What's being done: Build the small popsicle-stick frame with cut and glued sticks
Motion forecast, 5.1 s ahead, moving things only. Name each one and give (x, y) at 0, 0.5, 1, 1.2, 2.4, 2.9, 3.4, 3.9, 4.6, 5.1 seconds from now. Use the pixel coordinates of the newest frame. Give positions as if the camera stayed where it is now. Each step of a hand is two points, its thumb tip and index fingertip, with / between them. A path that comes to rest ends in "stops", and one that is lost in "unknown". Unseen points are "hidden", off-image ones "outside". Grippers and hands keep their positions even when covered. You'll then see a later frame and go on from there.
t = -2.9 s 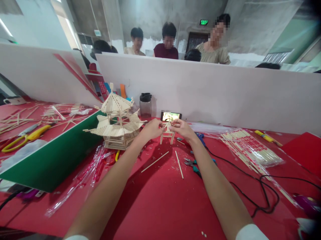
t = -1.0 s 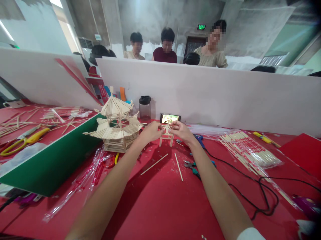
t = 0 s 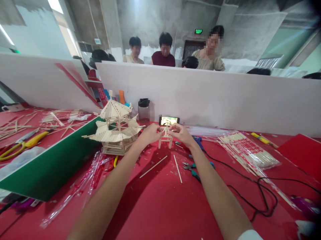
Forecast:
short wooden stick piece: hidden hidden hidden hidden (173, 146) (176, 162) (177, 160) (177, 157) stops
left hand: (163, 133)/(161, 134) (163, 133)/(162, 133) (163, 131)/(161, 131) (163, 138)/(161, 137) (170, 150)/(169, 153) (177, 163)/(174, 168) (178, 161)/(173, 168) (173, 158)/(175, 160) (178, 156)/(176, 157) (180, 161)/(178, 161)
right hand: (169, 132)/(170, 131) (169, 132)/(170, 133) (176, 128)/(177, 128) (177, 128)/(178, 128) (180, 150)/(174, 145) (180, 162)/(180, 163) (182, 160)/(181, 162) (181, 157)/(179, 156) (181, 155)/(181, 158) (203, 146)/(203, 147)

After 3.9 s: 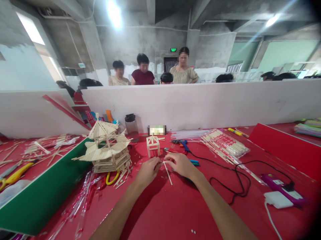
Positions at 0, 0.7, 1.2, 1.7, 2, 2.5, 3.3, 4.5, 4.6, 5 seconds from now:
blue hot glue gun: (182, 143) (182, 143) (182, 143) (192, 138) (193, 140) (177, 150) stops
short wooden stick piece: (164, 162) (164, 160) (164, 162) (163, 160) (161, 158) (159, 158) (159, 159) stops
right hand: (167, 162)/(165, 161) (167, 159)/(167, 162) (188, 148)/(189, 149) (197, 145)/(196, 140) (191, 147)/(192, 146) (177, 153)/(180, 157) stops

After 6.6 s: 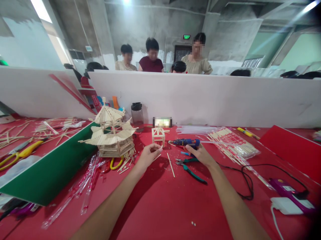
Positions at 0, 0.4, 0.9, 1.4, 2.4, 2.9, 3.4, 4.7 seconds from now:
blue hot glue gun: (187, 143) (185, 148) (184, 150) (184, 151) (183, 150) stops
right hand: (186, 146)/(187, 150) (181, 151)/(183, 153) (180, 154)/(185, 155) (180, 154)/(185, 156) (180, 153)/(186, 155) stops

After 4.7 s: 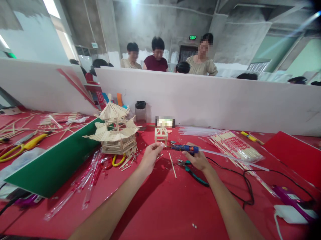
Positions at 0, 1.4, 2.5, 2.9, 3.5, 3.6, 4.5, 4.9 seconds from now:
blue hot glue gun: (187, 149) (201, 139) (199, 145) stops
short wooden stick piece: (163, 145) (164, 147) (167, 152) (168, 153) stops
left hand: (164, 145)/(164, 147) (167, 148)/(165, 151) (169, 153)/(167, 155) (166, 154)/(166, 155) (169, 154)/(166, 154) stops
right hand: (183, 152)/(189, 155) (199, 146)/(203, 147) (175, 150)/(175, 149) (170, 154)/(168, 155) (171, 153)/(170, 156) stops

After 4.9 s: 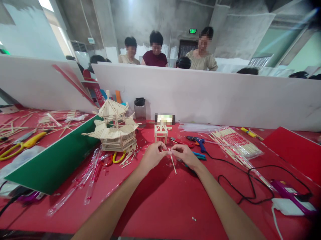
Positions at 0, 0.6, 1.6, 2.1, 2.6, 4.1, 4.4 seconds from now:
short wooden stick piece: (170, 151) (170, 152) (170, 148) (172, 132) (164, 128) stops
left hand: (169, 151)/(165, 152) (171, 153)/(166, 152) (171, 149)/(169, 151) (153, 132)/(154, 129) (157, 128)/(157, 130) stops
right hand: (171, 151)/(171, 154) (170, 153)/(171, 155) (172, 149)/(171, 152) (173, 134)/(172, 136) (164, 128)/(163, 129) (168, 127)/(169, 125) (165, 128)/(168, 125)

